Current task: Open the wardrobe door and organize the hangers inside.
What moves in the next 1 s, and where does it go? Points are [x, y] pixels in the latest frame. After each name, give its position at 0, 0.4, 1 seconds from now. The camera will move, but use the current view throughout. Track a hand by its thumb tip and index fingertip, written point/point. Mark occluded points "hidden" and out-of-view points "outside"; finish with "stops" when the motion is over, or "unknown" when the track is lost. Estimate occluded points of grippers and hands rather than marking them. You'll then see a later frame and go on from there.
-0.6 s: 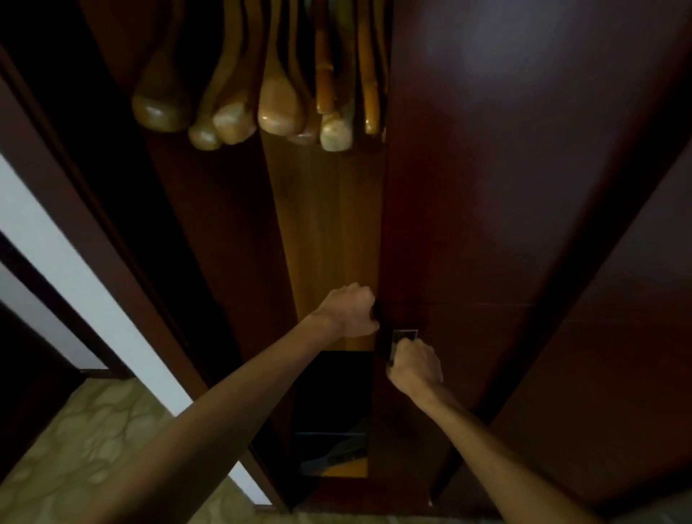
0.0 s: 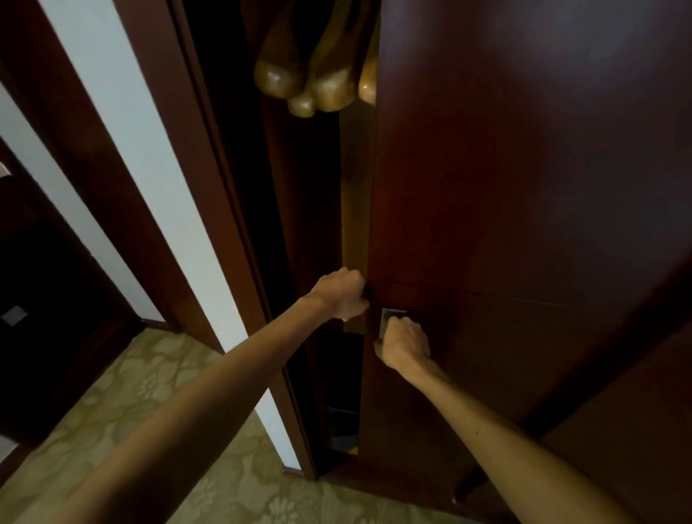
dark red wooden sliding wardrobe door: [492, 232] [461, 241] [432, 246]
left hand: [362, 298]/[358, 307] [325, 300]/[325, 310] [310, 311]/[303, 326]
right hand: [379, 339]/[390, 330] [341, 334]/[354, 328] [311, 320]/[319, 325]

